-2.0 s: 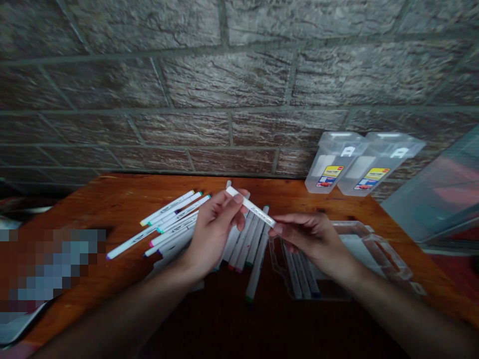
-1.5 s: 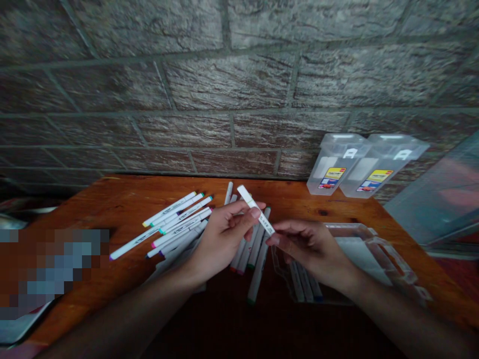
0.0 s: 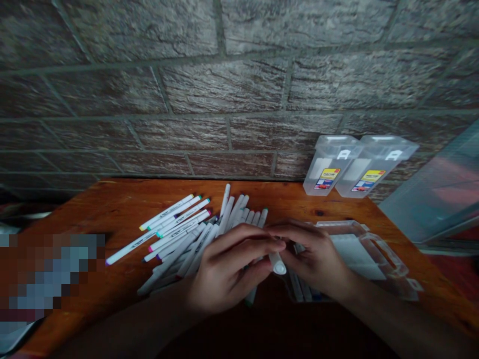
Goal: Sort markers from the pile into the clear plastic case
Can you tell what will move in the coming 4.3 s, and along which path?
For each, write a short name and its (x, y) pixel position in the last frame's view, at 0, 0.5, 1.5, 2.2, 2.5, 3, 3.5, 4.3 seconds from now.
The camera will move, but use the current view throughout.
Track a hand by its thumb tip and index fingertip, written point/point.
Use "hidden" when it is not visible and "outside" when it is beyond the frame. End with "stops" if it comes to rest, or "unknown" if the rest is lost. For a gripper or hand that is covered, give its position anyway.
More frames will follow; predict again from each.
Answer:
white marker with lime green end: (275, 260) (275, 261) (255, 226) (249, 216) (249, 216) (250, 220) (249, 223) (278, 259)
left hand: (267, 262)/(288, 247) (269, 261)/(287, 249) (257, 212)/(261, 215) (244, 209)/(248, 204) (242, 208)/(247, 204) (244, 209)/(248, 204) (245, 212)/(251, 206) (285, 248)/(289, 251)
right hand: (273, 245)/(263, 238) (273, 245)/(265, 238) (273, 252)/(269, 263) (273, 252)/(266, 260) (273, 255)/(266, 260) (270, 258)/(264, 264) (270, 257)/(265, 267) (275, 231)/(276, 241)

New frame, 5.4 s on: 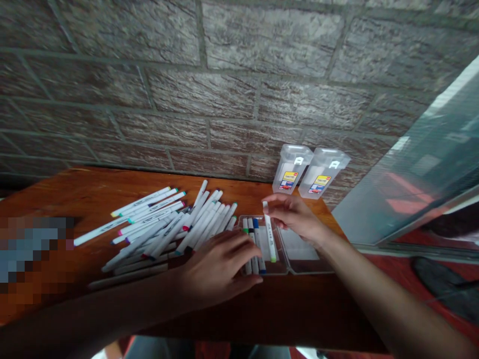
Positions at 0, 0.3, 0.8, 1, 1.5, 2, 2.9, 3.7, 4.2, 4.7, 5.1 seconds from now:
white marker with lime green end: (269, 232) (268, 239) (267, 239) (267, 238) (267, 239) (267, 242) (263, 246) (259, 236) (262, 253) stops
white marker with teal green end: (156, 206) (156, 206) (156, 206) (156, 206) (156, 206) (156, 206) (156, 206) (156, 206) (156, 206) (164, 208) (162, 193)
left hand: (262, 278)/(260, 261) (277, 287)/(274, 278) (268, 273)/(276, 270) (268, 275)/(275, 270) (269, 276)/(272, 273) (269, 276)/(271, 275) (267, 286)/(262, 289) (265, 276)/(259, 273) (153, 206)/(160, 212) (165, 210)/(163, 215) (170, 196)/(166, 198)
right hand: (263, 209)/(263, 203) (261, 221)/(261, 216) (261, 223)/(261, 218) (260, 224)/(259, 219) (259, 225)/(258, 221) (260, 225)/(259, 222) (259, 230)/(257, 227) unknown

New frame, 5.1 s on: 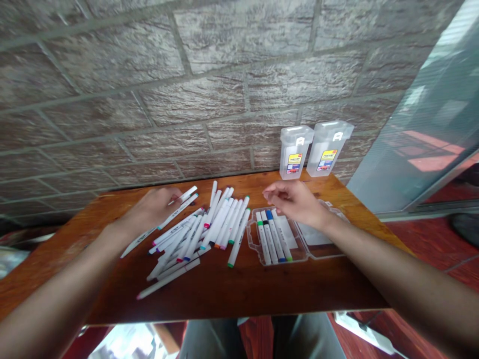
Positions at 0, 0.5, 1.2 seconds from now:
white marker with teal green end: (180, 200) (263, 194) (255, 190)
left hand: (187, 202)/(184, 204) (273, 192)/(268, 195) (245, 190)/(246, 190)
right hand: (265, 195)/(264, 201) (267, 192)/(268, 206) (266, 188)/(265, 191)

